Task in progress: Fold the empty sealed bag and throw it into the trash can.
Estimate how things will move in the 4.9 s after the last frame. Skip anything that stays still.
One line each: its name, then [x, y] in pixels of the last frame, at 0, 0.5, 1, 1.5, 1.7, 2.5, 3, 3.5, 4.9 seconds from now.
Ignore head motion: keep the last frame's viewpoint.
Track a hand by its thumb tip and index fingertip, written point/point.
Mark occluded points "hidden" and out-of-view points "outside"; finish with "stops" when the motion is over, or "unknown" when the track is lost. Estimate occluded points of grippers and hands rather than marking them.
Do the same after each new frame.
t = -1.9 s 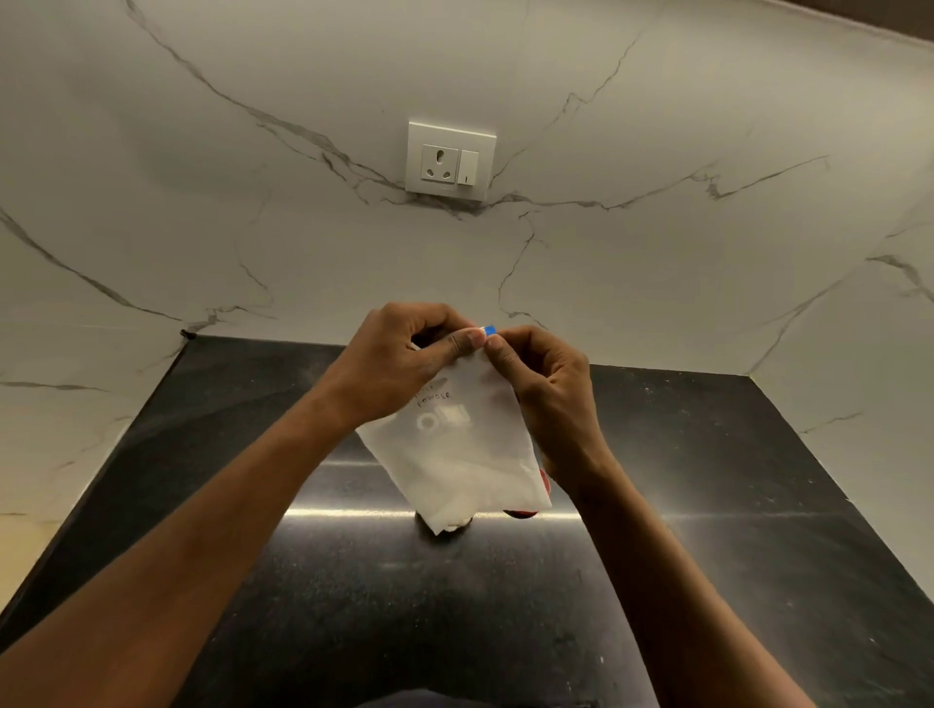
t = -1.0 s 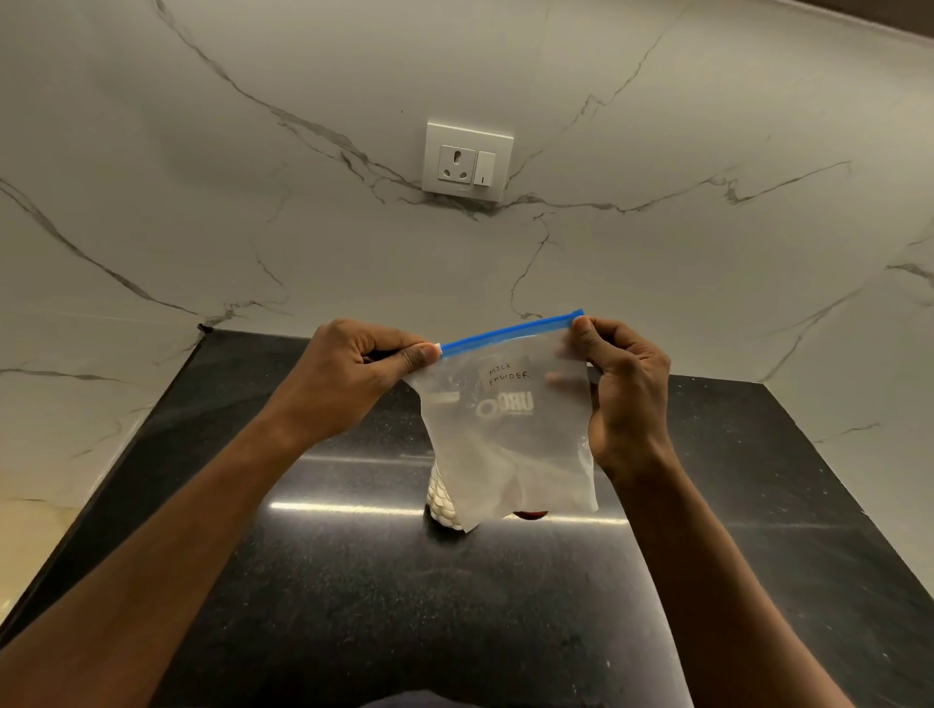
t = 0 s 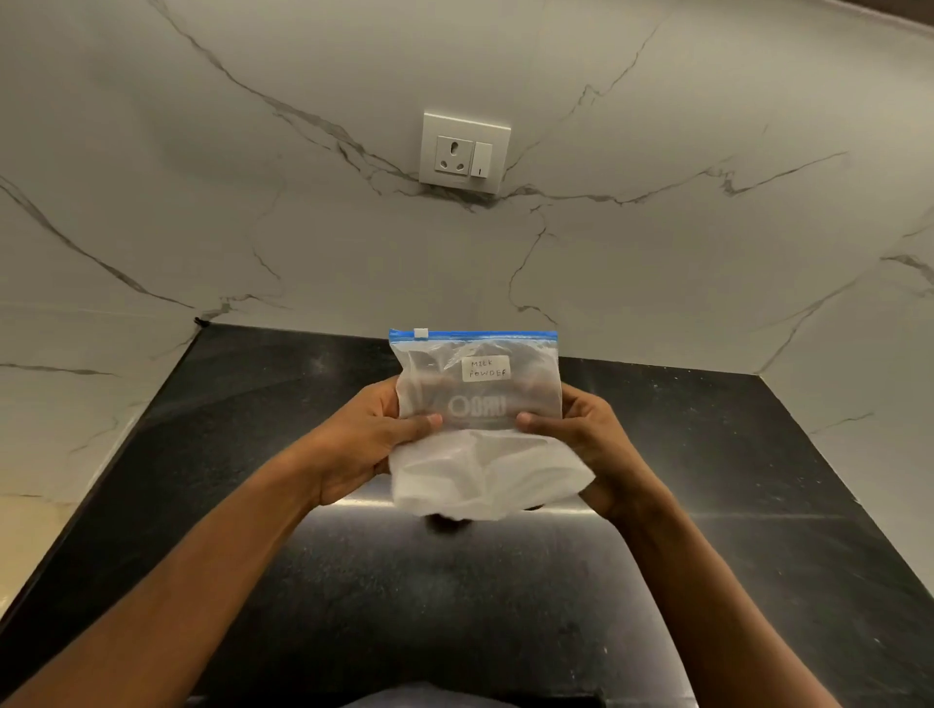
clear zip bag with blue seal: [479, 423] [470, 418] [467, 417] [491, 411] [482, 405] [444, 411] [463, 429] [461, 436] outside
left hand: [439, 417]/[451, 385] [428, 438]/[437, 409] [441, 432]/[434, 388] [457, 389]/[462, 388] [456, 392]/[461, 394] [439, 382]/[456, 386] [458, 430]/[468, 403] [448, 420]/[450, 424] outside
right hand: [519, 424]/[512, 394] [522, 436]/[507, 408] [526, 448]/[514, 437] [501, 389]/[491, 377] [494, 389]/[505, 373] [452, 444]/[447, 382] [485, 434]/[475, 400] [502, 435]/[480, 445] outside

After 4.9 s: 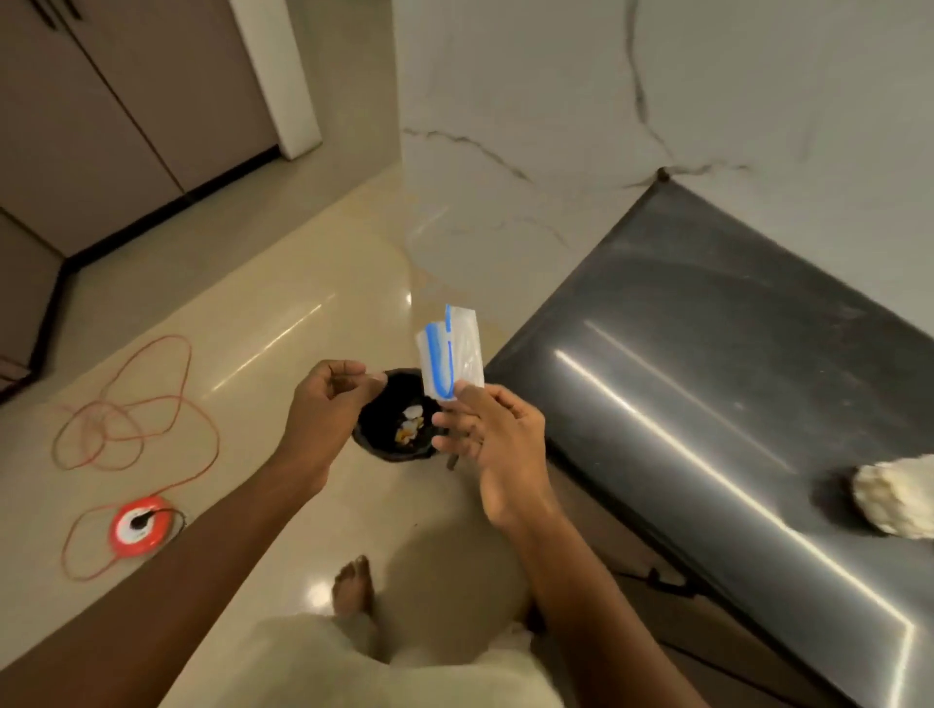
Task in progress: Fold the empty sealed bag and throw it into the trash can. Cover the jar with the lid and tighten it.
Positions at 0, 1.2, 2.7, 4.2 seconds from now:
clear zip bag with blue seal: [452, 355] [385, 412] hidden hidden
left hand: [380, 377]/[365, 371] [344, 421]/[339, 417] outside outside
right hand: [457, 388]/[452, 397] [398, 434]/[397, 434] outside outside

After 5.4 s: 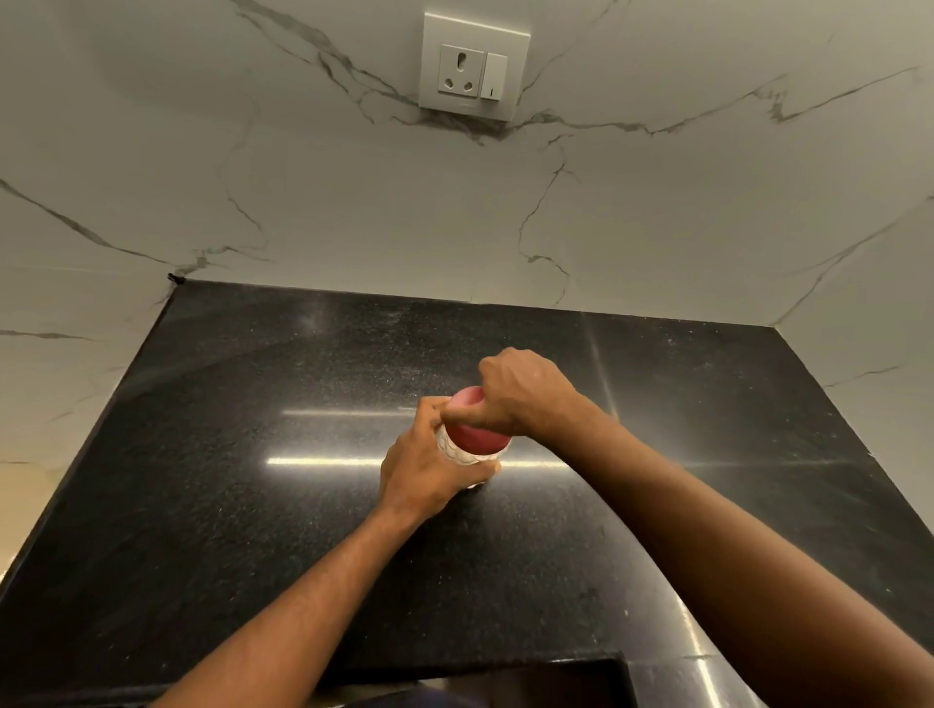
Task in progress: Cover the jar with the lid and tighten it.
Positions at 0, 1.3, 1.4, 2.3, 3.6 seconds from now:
textured clear jar of powder: [466, 453] [462, 455] [464, 455] [461, 454] [428, 353]
red round jar lid: [476, 422] [471, 417] [474, 415] [468, 415] [427, 322]
left hand: [503, 467]/[458, 404] [505, 465]/[456, 403] [506, 464]/[458, 406] [507, 464]/[457, 405] [424, 385]/[405, 332]
right hand: [439, 407]/[490, 398] [454, 438]/[478, 399] [439, 414]/[505, 419] [440, 424]/[481, 390] [413, 368]/[442, 322]

